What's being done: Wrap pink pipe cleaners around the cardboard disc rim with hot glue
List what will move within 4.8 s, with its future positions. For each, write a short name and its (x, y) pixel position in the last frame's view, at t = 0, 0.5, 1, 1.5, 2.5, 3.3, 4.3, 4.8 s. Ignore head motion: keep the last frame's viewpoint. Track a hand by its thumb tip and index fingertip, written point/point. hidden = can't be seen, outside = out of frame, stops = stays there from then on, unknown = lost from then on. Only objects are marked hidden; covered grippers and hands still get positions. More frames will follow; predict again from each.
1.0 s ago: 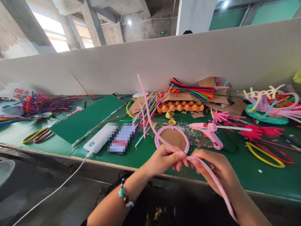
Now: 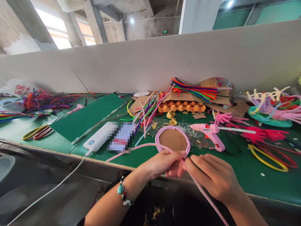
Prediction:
long pink pipe cleaner strand: (182, 160) (188, 161) (183, 164) (187, 162) (189, 163) (186, 159) (192, 167) (190, 165)
left hand: (188, 149)/(181, 174) (191, 164)/(183, 178) (180, 148)/(171, 186) (188, 160)/(180, 174) (186, 160)/(183, 192) (186, 160)/(186, 191) (191, 165)/(192, 200) (189, 163)/(188, 196)
right hand: (192, 164)/(185, 164) (189, 155)/(190, 177) (191, 171)/(184, 169) (188, 162)/(191, 177) (187, 163)/(184, 161) (189, 163)/(189, 167) (196, 165)/(199, 173) (193, 163)/(191, 167)

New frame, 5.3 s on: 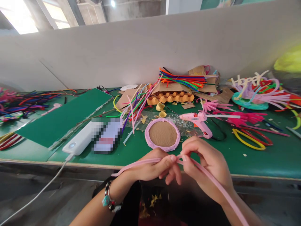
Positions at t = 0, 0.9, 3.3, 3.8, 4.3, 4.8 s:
long pink pipe cleaner strand: (180, 161) (170, 151) (198, 161) (179, 124) (193, 131) (201, 135)
left hand: (177, 156)/(178, 187) (170, 149)/(173, 149) (191, 165)/(192, 169) (119, 127)/(127, 139) (173, 183)/(173, 175) (174, 162)/(169, 167)
right hand: (182, 154)/(184, 161) (181, 158)/(168, 150) (216, 151)/(213, 157) (204, 136)/(203, 134) (211, 142)/(214, 144) (207, 150)/(211, 157)

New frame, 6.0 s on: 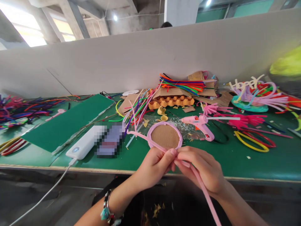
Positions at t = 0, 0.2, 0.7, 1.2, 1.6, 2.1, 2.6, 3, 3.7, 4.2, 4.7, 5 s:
long pink pipe cleaner strand: (178, 158) (176, 156) (174, 154) (172, 153) (175, 154) (176, 158) (176, 160) (179, 160) (176, 155) (176, 155) (177, 151) (175, 151)
left hand: (176, 147)/(172, 172) (176, 149)/(172, 171) (176, 153)/(169, 167) (175, 142)/(167, 164) (176, 148)/(170, 168) (176, 150)/(168, 174) (179, 151)/(169, 177) (179, 157)/(176, 179) (176, 147)/(171, 173) (177, 146)/(172, 169) (178, 149)/(173, 171) (175, 147)/(168, 173)
right hand: (177, 162)/(176, 166) (176, 159)/(173, 161) (174, 150)/(178, 164) (178, 158)/(172, 158) (176, 154)/(177, 158) (179, 161)/(177, 161) (180, 165)/(178, 169) (179, 159)/(180, 168) (180, 161)/(176, 159) (181, 159)/(176, 159) (179, 151)/(183, 152) (183, 157)/(176, 155)

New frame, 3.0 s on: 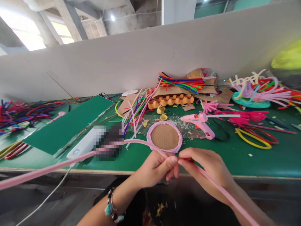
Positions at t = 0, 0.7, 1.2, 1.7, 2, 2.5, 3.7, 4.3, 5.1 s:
long pink pipe cleaner strand: (178, 159) (175, 155) (175, 154) (176, 151) (174, 151) (175, 155) (175, 162) (171, 152) (172, 148)
left hand: (178, 157)/(176, 180) (175, 147)/(170, 173) (175, 145)/(172, 169) (177, 149)/(173, 171) (173, 146)/(167, 173) (174, 150)/(173, 174) (173, 150)/(170, 174) (170, 141)/(168, 165) (171, 140)/(171, 162)
right hand: (178, 159)/(180, 168) (179, 161)/(175, 159) (180, 159)/(175, 159) (178, 150)/(182, 152) (182, 156)/(175, 155) (182, 159)/(175, 163) (177, 161)/(181, 175) (177, 160)/(172, 160) (180, 149)/(175, 143)

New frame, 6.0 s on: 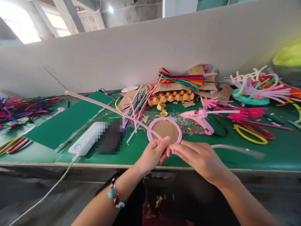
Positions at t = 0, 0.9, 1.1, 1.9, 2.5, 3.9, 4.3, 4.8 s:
left hand: (171, 135)/(168, 156) (173, 140)/(170, 160) (173, 138)/(173, 162) (170, 135)/(167, 156) (176, 139)/(171, 159) (169, 135)/(167, 154) (161, 128)/(160, 143) (168, 134)/(163, 157)
right hand: (175, 152)/(171, 153) (177, 145)/(178, 152) (181, 148)/(176, 144) (172, 149)/(171, 153) (175, 145)/(179, 159) (173, 143)/(179, 155) (180, 144)/(176, 145) (173, 149)/(171, 150)

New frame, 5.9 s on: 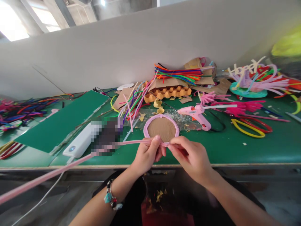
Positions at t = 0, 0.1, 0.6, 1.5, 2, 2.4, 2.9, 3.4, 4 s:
long pink pipe cleaner strand: (165, 144) (165, 144) (164, 145) (159, 147) (163, 148) (195, 146) (216, 142) (258, 186) (258, 186)
cardboard disc with pink rim: (161, 129) (161, 129) (161, 129) (161, 129) (161, 129) (161, 129) (160, 129) (169, 136) (175, 142)
pink hot glue gun: (197, 114) (197, 114) (197, 114) (197, 114) (197, 114) (197, 114) (197, 114) (197, 114) (202, 108)
left hand: (161, 135)/(163, 156) (161, 132)/(165, 156) (161, 132)/(165, 156) (148, 127)/(151, 150) (121, 111)/(129, 126) (152, 118)/(160, 136) (163, 146)/(166, 131) (157, 156)/(162, 149) (163, 161)/(170, 149)
right hand: (169, 147)/(169, 152) (170, 147)/(168, 148) (167, 148)/(167, 158) (165, 149)/(170, 163) (177, 154)/(188, 167) (226, 168)/(218, 158) (209, 143)/(206, 149) (198, 122)/(207, 114) (200, 118)/(202, 116)

